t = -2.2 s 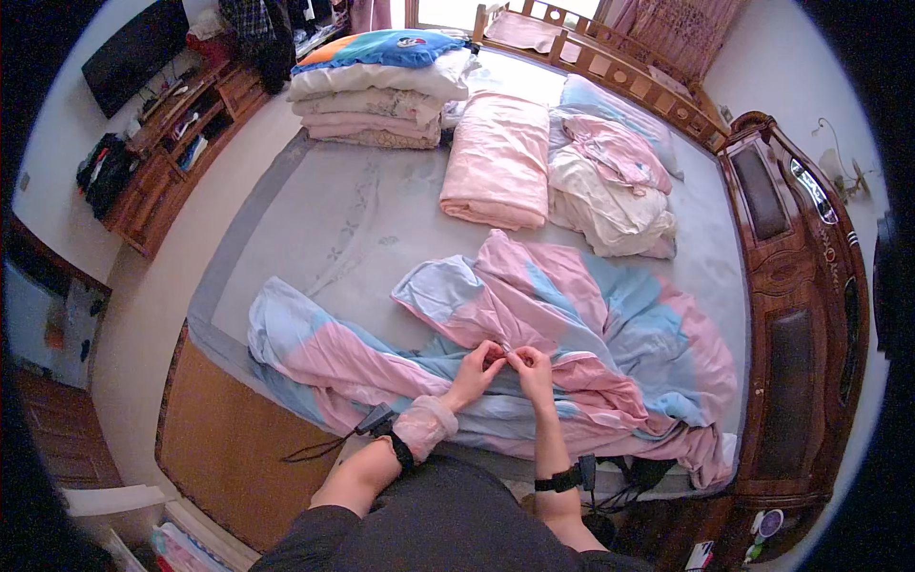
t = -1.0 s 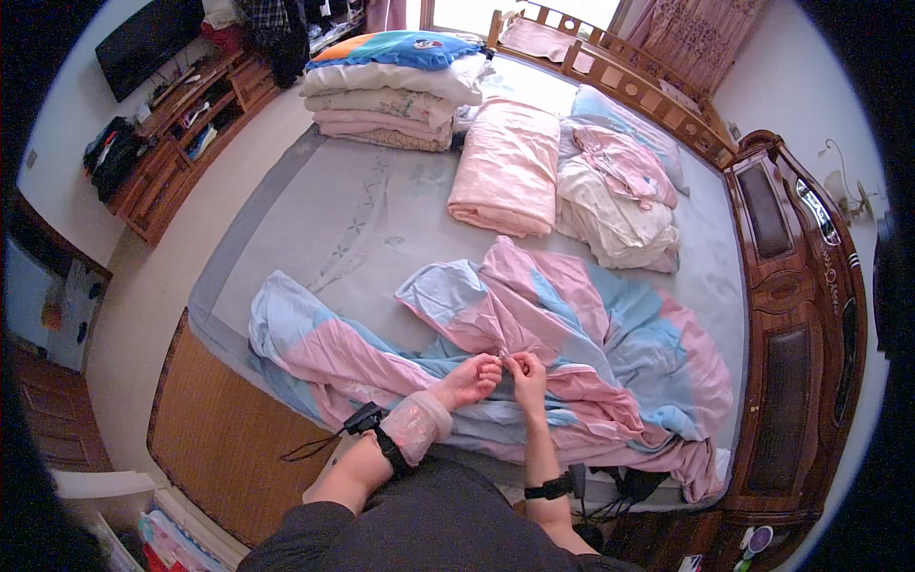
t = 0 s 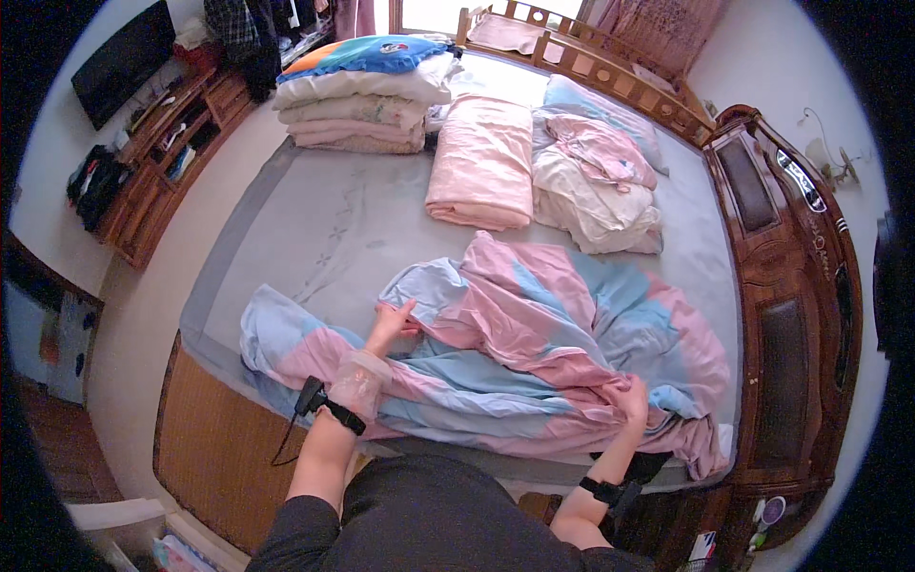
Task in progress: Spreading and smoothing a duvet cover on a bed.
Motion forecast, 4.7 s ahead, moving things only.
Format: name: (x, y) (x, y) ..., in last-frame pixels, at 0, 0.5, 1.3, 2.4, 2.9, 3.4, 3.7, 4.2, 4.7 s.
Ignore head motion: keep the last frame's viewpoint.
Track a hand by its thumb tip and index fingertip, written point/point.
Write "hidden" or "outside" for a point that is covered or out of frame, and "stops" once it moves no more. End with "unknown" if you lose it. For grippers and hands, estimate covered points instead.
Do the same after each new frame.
pink and blue striped duvet cover: (522, 350) (529, 338) (509, 322) (461, 336) (486, 328) (481, 325) (471, 323) (469, 347) (482, 346)
left hand: (412, 302)/(406, 310) (353, 200)/(354, 195) (362, 293)/(358, 287) (237, 286)/(244, 302) (298, 299)/(301, 295) (328, 295)/(319, 292) (195, 270)/(203, 258) (233, 355)/(237, 336) (451, 392)/(464, 348)
right hand: (604, 390)/(626, 376) (639, 403)/(646, 390) (505, 384)/(518, 352) (559, 397)/(566, 364) (557, 379)/(573, 360) (692, 311)/(699, 307) (759, 326)/(763, 327) (641, 285)/(640, 276) (482, 375)/(469, 357)

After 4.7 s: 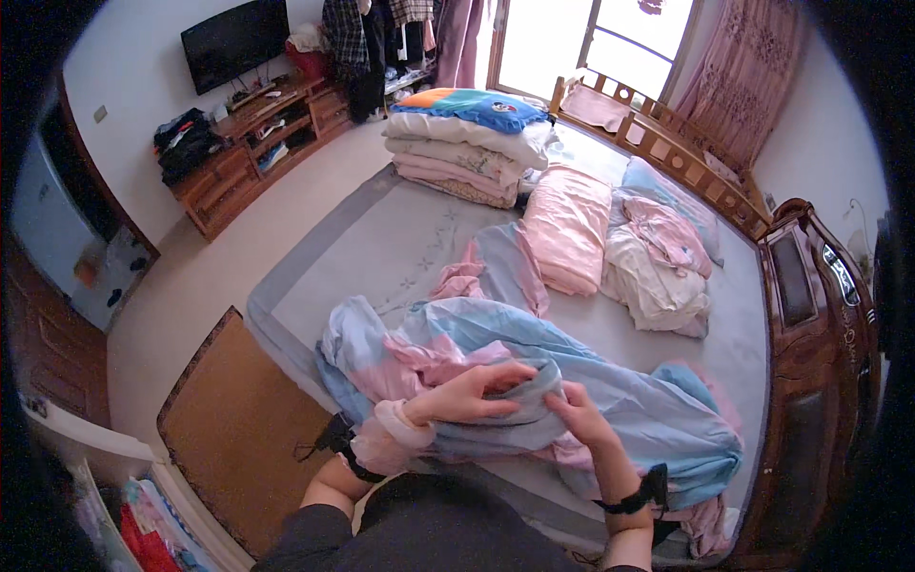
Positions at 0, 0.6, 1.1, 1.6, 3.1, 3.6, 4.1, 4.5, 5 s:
pink and blue striped duvet cover: (550, 379) (597, 411) (585, 400) (559, 391) (628, 413) (606, 411) (576, 380) (583, 389) (590, 411)
left hand: (518, 410)/(537, 376) (462, 439)/(454, 425) (462, 404)/(463, 399) (294, 306)/(298, 304) (488, 378)/(498, 373) (493, 363)/(496, 354) (410, 200)/(413, 201) (419, 201)/(427, 200) (316, 252)/(331, 243)
right hand: (543, 405)/(534, 389) (775, 460)/(782, 445) (641, 355)/(641, 349) (626, 358)/(627, 351) (602, 305)/(589, 296) (540, 361)/(522, 345) (668, 425)/(667, 408) (744, 416)/(737, 416) (719, 406)/(722, 402)

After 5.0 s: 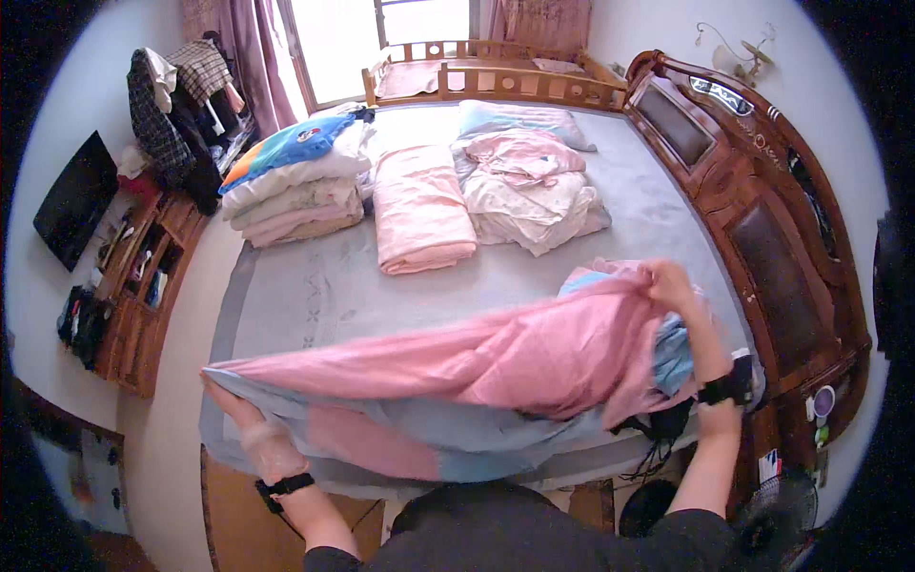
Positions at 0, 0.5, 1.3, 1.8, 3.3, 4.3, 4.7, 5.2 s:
pink and blue striped duvet cover: (508, 372) (490, 369) (485, 364) (477, 359) (434, 337) (493, 388) (488, 383) (497, 225)
left hand: (208, 375)/(218, 359) (207, 396)/(213, 388) (226, 405)/(232, 398) (248, 410)/(257, 406) (227, 210)/(219, 196) (103, 392)/(99, 385) (114, 355)/(116, 349) (62, 193)/(62, 188)
right hand: (645, 284)/(646, 278) (663, 221)/(663, 227) (641, 205)/(637, 208) (645, 173)/(638, 169) (558, 196)/(540, 186) (644, 371)/(646, 335) (673, 334)/(677, 332) (778, 150)/(776, 143)

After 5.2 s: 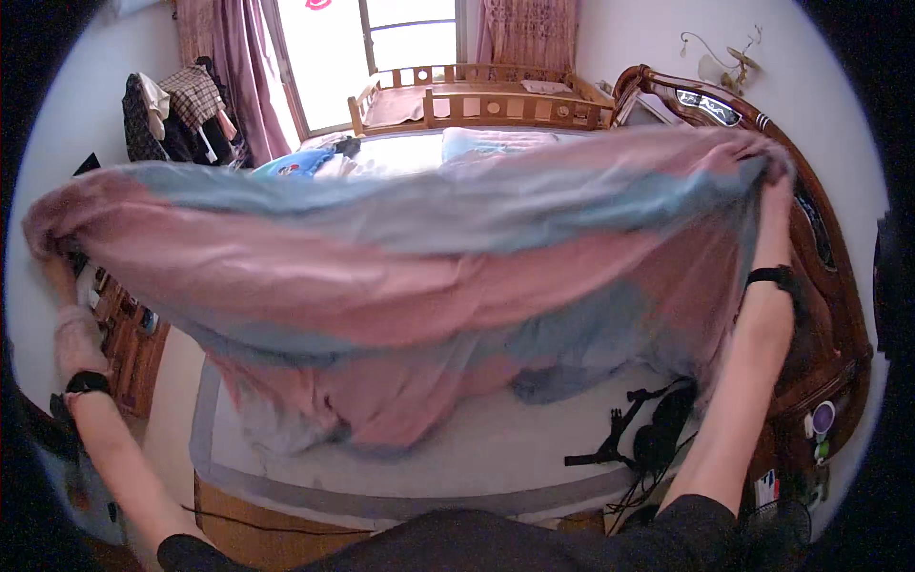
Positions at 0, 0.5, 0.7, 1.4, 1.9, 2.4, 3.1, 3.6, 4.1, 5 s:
pink and blue striped duvet cover: (429, 279) (433, 326) (452, 377) (412, 411) (469, 384) (454, 390) (464, 387) (424, 383) (406, 405) (382, 415)
left hand: (61, 229)/(61, 223) (108, 433)/(109, 429) (188, 465)/(197, 466) (188, 464)/(191, 453) (413, 505)/(425, 492) (317, 417)/(305, 401) (303, 359)/(296, 351) (196, 270)/(196, 261) (229, 397)/(232, 395) (167, 414)/(163, 404)
right hand: (772, 158)/(769, 151) (770, 304)/(751, 292) (760, 388)/(753, 395) (490, 364)/(488, 355) (404, 465)/(401, 439) (390, 522)/(361, 486) (462, 524)/(418, 505) (387, 534)/(352, 497) (364, 452)/(351, 440) (536, 386)/(534, 375)

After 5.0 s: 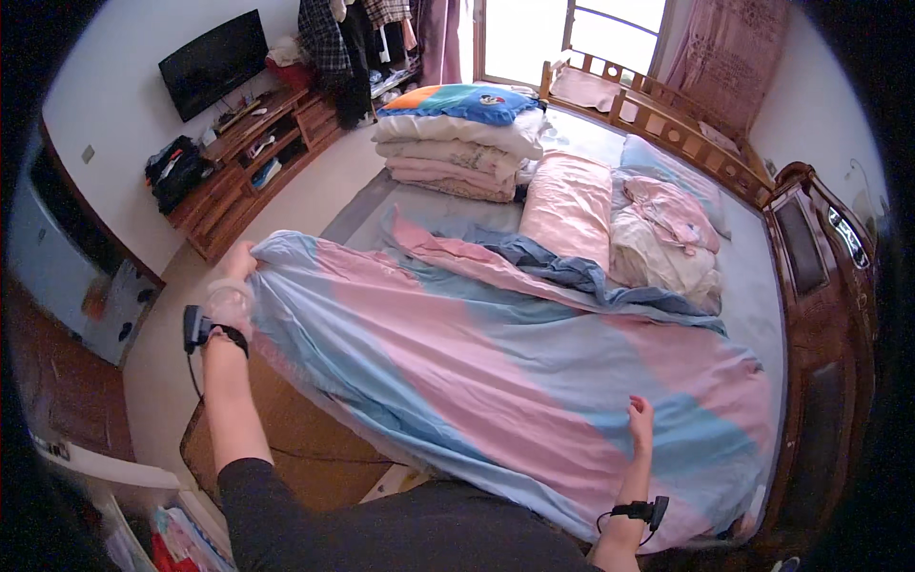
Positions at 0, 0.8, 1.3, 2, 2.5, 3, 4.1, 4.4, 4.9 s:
pink and blue striped duvet cover: (515, 372) (561, 371) (557, 362) (493, 347) (498, 352) (529, 357) (491, 350) (479, 355) (515, 359)
left hand: (254, 268)/(254, 257) (423, 261)/(414, 269) (438, 199)/(434, 193) (279, 405)/(281, 404) (277, 371)/(288, 379) (198, 239)/(202, 245) (297, 430)/(294, 411) (273, 401)/(270, 396) (401, 348)/(412, 327)
right hand: (623, 408)/(625, 398) (617, 390)/(633, 375) (610, 388)/(624, 371) (607, 382)/(621, 364) (562, 515)/(562, 481) (597, 484)/(586, 466) (571, 418)/(585, 388) (577, 418)/(589, 386) (581, 418)/(594, 389)

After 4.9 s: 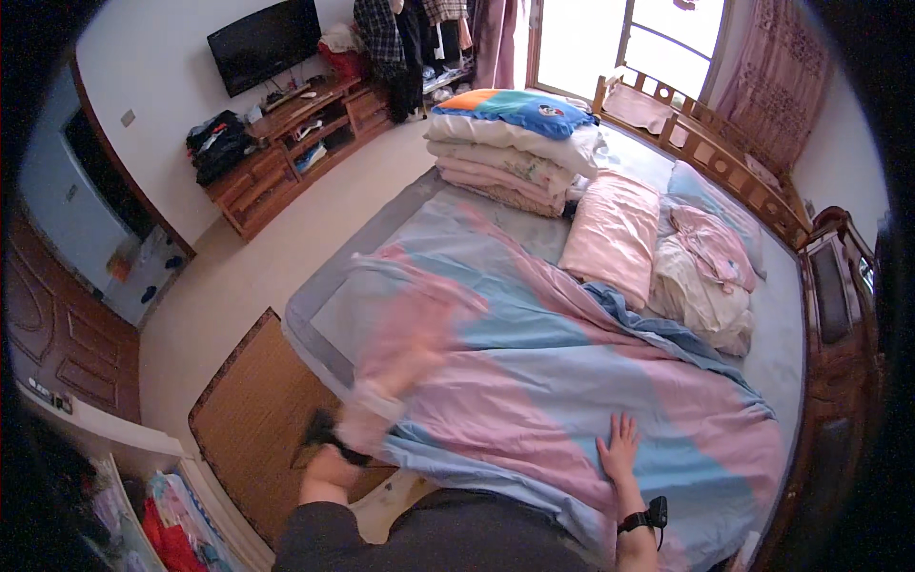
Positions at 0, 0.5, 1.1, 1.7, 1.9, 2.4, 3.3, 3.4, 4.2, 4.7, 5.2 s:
pink and blue striped duvet cover: (543, 379) (571, 389) (569, 388) (571, 395) (573, 398) (575, 396) (575, 392) (575, 393) stops
left hand: (433, 356)/(447, 337) (513, 442)/(528, 408) (500, 455)/(519, 421) (500, 461)/(521, 435) (501, 463)/(524, 438) (499, 465)/(526, 441) (494, 473)/(521, 448) (494, 472)/(521, 448) (495, 472)/(517, 448) stops
right hand: (598, 443)/(615, 417) (540, 425)/(548, 410) (551, 415)/(557, 410) (538, 416)/(543, 414) (541, 417)/(548, 411) (546, 413)/(545, 415) (543, 405)/(545, 411) (537, 409)/(542, 412) (516, 398)/(523, 396) (526, 398)/(528, 400) (523, 393)/(525, 395)

